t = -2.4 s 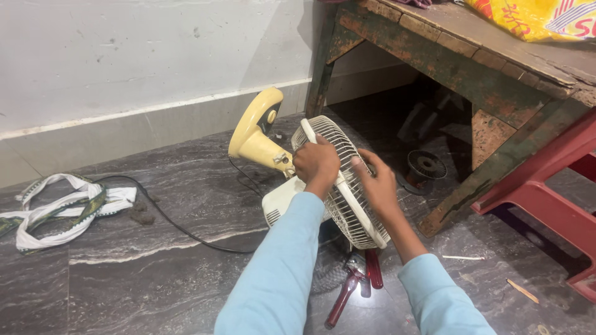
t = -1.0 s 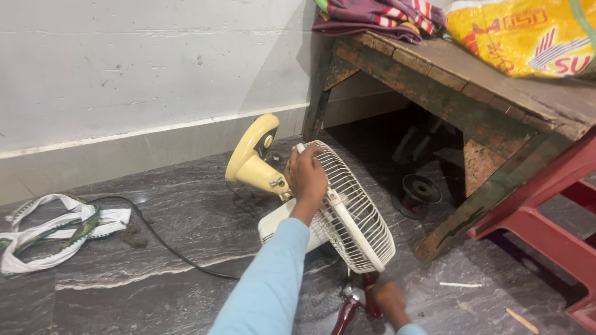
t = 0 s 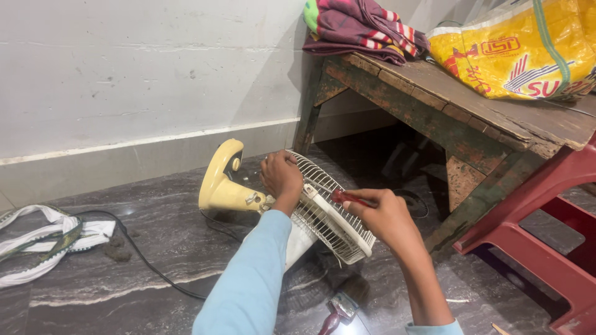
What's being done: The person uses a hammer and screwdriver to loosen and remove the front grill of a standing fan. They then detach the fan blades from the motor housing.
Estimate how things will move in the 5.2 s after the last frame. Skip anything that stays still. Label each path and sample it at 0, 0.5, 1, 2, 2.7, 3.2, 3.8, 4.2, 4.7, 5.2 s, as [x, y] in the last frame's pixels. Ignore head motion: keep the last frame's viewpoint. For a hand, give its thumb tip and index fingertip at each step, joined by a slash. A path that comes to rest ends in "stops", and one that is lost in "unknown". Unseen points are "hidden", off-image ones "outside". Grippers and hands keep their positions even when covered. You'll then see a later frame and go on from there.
red-handled screwdriver: [345, 196] [349, 191] [339, 186] [320, 189] [315, 182] [316, 184] [337, 197] [360, 178] [315, 201] [316, 205]
front wire fan grille: [337, 197] [335, 199] [338, 198] [336, 195] [333, 189] [338, 192] [332, 194] [326, 190] [323, 186] [322, 187]
left hand: [290, 162]/[295, 163] [289, 161]/[296, 166] [292, 161]/[297, 165] [284, 161]/[281, 156] [282, 157]/[282, 157] [284, 160]/[287, 159] [289, 165]/[295, 155] [280, 166]/[280, 155] [307, 163]/[303, 146] [288, 166]/[281, 159]
right hand: [347, 201]/[351, 190] [346, 194]/[351, 187] [335, 189]/[346, 187] [317, 193]/[326, 201] [310, 190]/[318, 200] [313, 197]/[322, 203] [340, 206]/[340, 212] [359, 194]/[359, 185] [314, 216]/[319, 213] [309, 214]/[314, 222]

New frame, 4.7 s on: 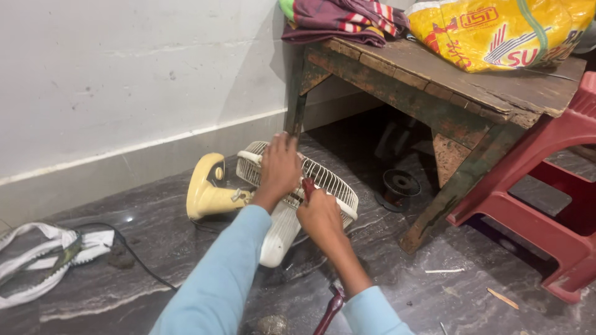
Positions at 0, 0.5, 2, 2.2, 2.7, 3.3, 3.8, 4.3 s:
cream and white table fan: [277, 200] [278, 202] [277, 198] [275, 198] [277, 202] [277, 201] [273, 199] [265, 202]
red-handled screwdriver: [308, 189] [310, 193] [356, 195] [376, 240] hidden hidden hidden hidden
front wire fan grille: [315, 173] [314, 174] [308, 167] [309, 171] [308, 169] [310, 169] [300, 162] [286, 155]
left hand: [297, 152]/[292, 136] [278, 157]/[271, 151] [280, 156]/[274, 155] [283, 160]/[280, 152] [303, 198]/[296, 169] [309, 197]/[304, 174] [314, 196]/[313, 175] [265, 190]/[261, 151]
right hand: [308, 204]/[314, 201] [303, 202]/[309, 210] [356, 205]/[355, 209] [371, 242]/[378, 252] [298, 207]/[309, 179] [304, 212]/[316, 186] [319, 208]/[328, 183] [292, 193]/[293, 161]

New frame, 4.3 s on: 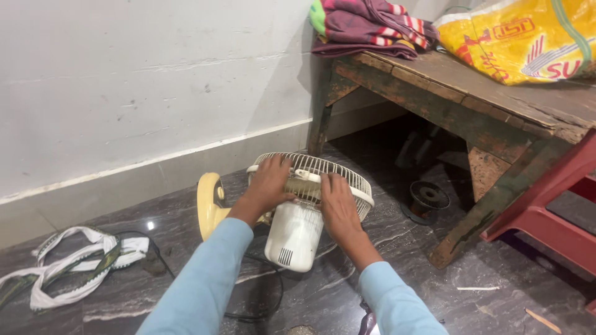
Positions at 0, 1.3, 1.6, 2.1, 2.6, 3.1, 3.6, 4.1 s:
cream and white table fan: [293, 212] [311, 209] [313, 210] [302, 210] [295, 211] [296, 211] [290, 212] [290, 211]
front wire fan grille: [315, 166] [339, 172] [341, 173] [325, 165] [315, 163] [314, 162] [304, 161] [302, 161]
left hand: [294, 200]/[290, 161] [335, 197]/[341, 177] [343, 199]/[346, 180] [312, 200]/[315, 168] [305, 198]/[301, 167] stops
right hand: [320, 204]/[323, 172] [347, 204]/[352, 186] [349, 209]/[359, 187] [334, 177]/[332, 173] [308, 196]/[317, 164] [307, 203]/[311, 167] [310, 204]/[312, 166] [312, 202]/[313, 169]

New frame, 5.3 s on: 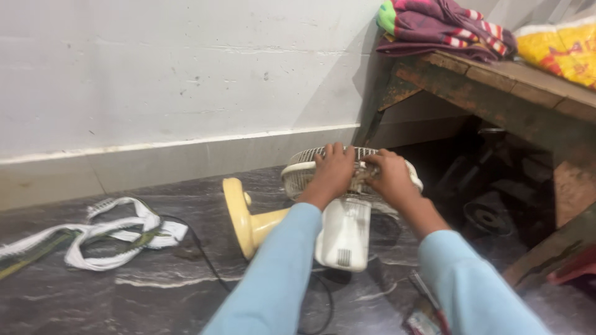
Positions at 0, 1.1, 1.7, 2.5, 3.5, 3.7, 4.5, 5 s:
front wire fan grille: [352, 154] [341, 152] [343, 159] [343, 158] [346, 160] [349, 161] [361, 167] [357, 169]
left hand: [349, 170]/[350, 152] [353, 172]/[346, 151] [350, 187]/[345, 163] [340, 195]/[347, 167] [349, 189]/[349, 164] [351, 185]/[348, 158] [355, 167]/[346, 154] [384, 193]/[369, 179]
right hand: [363, 180]/[363, 158] [359, 199]/[359, 157] [345, 193]/[357, 168] [352, 199]/[360, 170] [352, 195]/[364, 176] [352, 190]/[366, 178] [352, 199]/[397, 173] [378, 205]/[411, 179]

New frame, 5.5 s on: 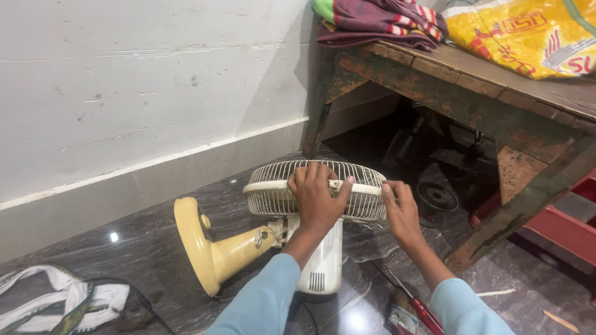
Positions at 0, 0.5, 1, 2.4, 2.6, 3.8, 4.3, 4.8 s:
cream and white table fan: [298, 226] [345, 227] [339, 214] [324, 252] [328, 251] stops
red-handled screwdriver: [417, 305] [417, 305] [417, 305] [428, 155] [425, 162] [363, 170] [370, 177] [383, 167]
front wire fan grille: [317, 170] [388, 209] [385, 198] [359, 257] stops
left hand: [351, 181]/[333, 182] [372, 180]/[350, 161] [361, 175]/[327, 170] [326, 179]/[322, 169] [329, 179]/[323, 176] [340, 174]/[331, 172] [335, 164]/[327, 170] [334, 160]/[324, 170]
right hand: [385, 187]/[385, 190] [436, 209]/[429, 227] [432, 285]/[433, 278] [432, 119]/[437, 124] [426, 107]/[435, 115] [348, 134]/[360, 139] [359, 139]/[371, 150] [391, 116]/[396, 137]

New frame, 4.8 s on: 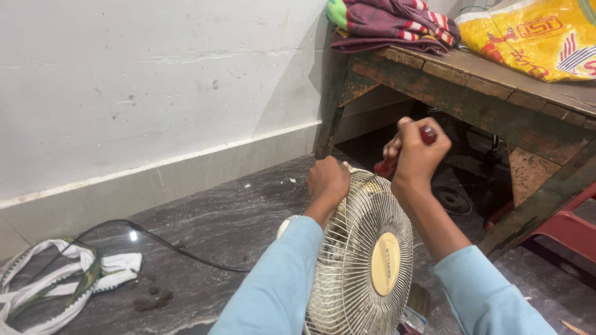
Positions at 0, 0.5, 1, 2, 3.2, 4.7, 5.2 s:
red-handled screwdriver: [389, 164] [406, 184] [416, 162] [365, 145] [318, 157] hidden hidden
front wire fan grille: [372, 260] [370, 259] [371, 258] [374, 261] [371, 246] [371, 266] [380, 274]
left hand: [346, 163]/[337, 173] [346, 166]/[339, 174] [342, 163]/[338, 173] [342, 163]/[336, 179] [319, 215]/[312, 225] [352, 164]/[337, 181] [357, 173]/[337, 189]
right hand: [401, 119]/[406, 140] [440, 152]/[440, 169] [471, 132]/[464, 148] [375, 107]/[383, 123] [298, 143]/[303, 141] [367, 179]/[367, 174] [385, 171]/[389, 187]

